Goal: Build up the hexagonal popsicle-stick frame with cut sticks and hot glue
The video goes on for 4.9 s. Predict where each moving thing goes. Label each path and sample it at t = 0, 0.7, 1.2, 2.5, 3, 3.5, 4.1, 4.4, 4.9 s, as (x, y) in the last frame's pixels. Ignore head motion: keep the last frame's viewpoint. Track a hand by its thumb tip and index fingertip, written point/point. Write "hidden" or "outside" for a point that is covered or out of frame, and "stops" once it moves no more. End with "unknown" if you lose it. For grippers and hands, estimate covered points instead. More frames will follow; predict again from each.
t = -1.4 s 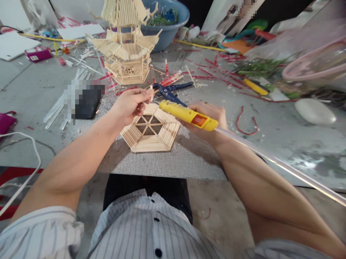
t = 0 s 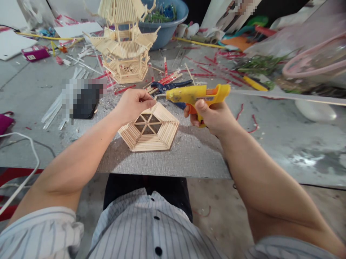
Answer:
yellow hot glue gun: (199, 96) (199, 96) (199, 96) (212, 88) (209, 91) (208, 91) stops
short cut stick piece: (154, 99) (154, 99) (154, 99) (152, 122) (153, 130) (153, 131) (153, 132) hidden hidden
left hand: (152, 104)/(152, 106) (153, 104)/(152, 106) (153, 104)/(152, 105) (150, 124)/(148, 124) (151, 133)/(149, 133) stops
right hand: (197, 100)/(191, 110) (195, 101)/(192, 108) (195, 101)/(192, 109) (208, 93)/(200, 99) (205, 95)/(197, 101) (202, 96)/(196, 103) (202, 96)/(196, 103) stops

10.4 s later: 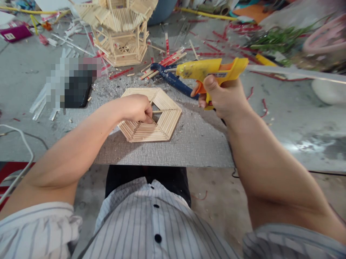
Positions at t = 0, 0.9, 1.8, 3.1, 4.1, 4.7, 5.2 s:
yellow hot glue gun: (211, 71) (213, 70) (213, 71) (252, 77) (245, 82) stops
left hand: (151, 123)/(147, 122) (145, 123)/(145, 124) (151, 123)/(148, 123) (134, 95)/(133, 94) (133, 96)/(129, 88) (128, 100)/(131, 87) (131, 94)/(130, 86)
right hand: (204, 79)/(198, 83) (207, 76)/(201, 82) (206, 77)/(200, 82) (241, 84)/(248, 78) (247, 91)/(257, 83) (218, 79)/(214, 78) (246, 81)/(252, 76)

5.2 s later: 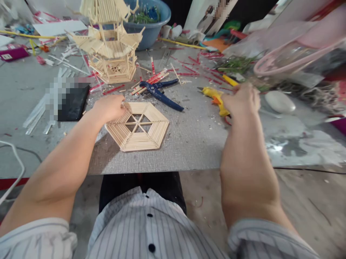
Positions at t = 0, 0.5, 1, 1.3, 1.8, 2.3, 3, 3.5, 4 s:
yellow hot glue gun: (216, 98) (212, 82) (171, 78) (161, 84) (168, 78) (176, 75) (176, 79) (157, 95) hidden
left hand: (125, 109)/(124, 101) (126, 100)/(127, 100) (138, 108)/(163, 89) (139, 107)/(160, 86) (131, 102)/(143, 72) (131, 99)/(135, 86) (135, 95)/(142, 92) (147, 97)/(146, 93) (130, 93)/(133, 97)
right hand: (217, 97)/(221, 93) (212, 88)/(214, 84) (179, 97)/(178, 88) (170, 100)/(168, 95) (175, 100)/(174, 91) (181, 94)/(184, 85) (182, 95)/(184, 85) (165, 104)/(167, 96) unknown

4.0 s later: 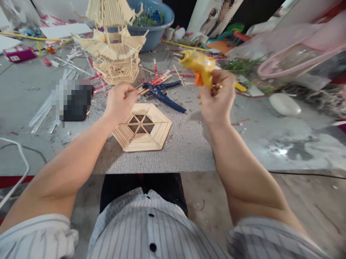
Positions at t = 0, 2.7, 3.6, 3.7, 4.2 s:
left hand: (134, 93)/(137, 98) (126, 99)/(125, 101) (125, 98)/(121, 100) (121, 96)/(120, 97) (114, 96)/(117, 96)

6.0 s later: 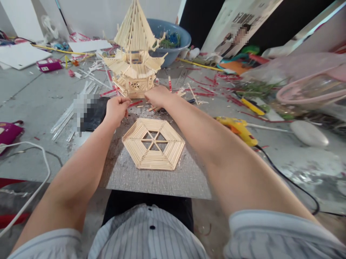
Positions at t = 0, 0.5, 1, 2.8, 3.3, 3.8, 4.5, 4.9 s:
hexagonal stick frame: (154, 143) (154, 143) (154, 143) (154, 143) (149, 151) (145, 151) (141, 142) (153, 153)
long thin wooden stick: hidden (135, 98) (179, 119) hidden (189, 130) (204, 125) (211, 124) (190, 131)
left hand: (130, 103)/(132, 102) (129, 101)/(132, 99) (146, 118)/(141, 119) (314, 225)/(284, 220) (147, 145)/(143, 129) (142, 136)/(140, 117) (138, 130)/(138, 106) (156, 140)/(161, 120)

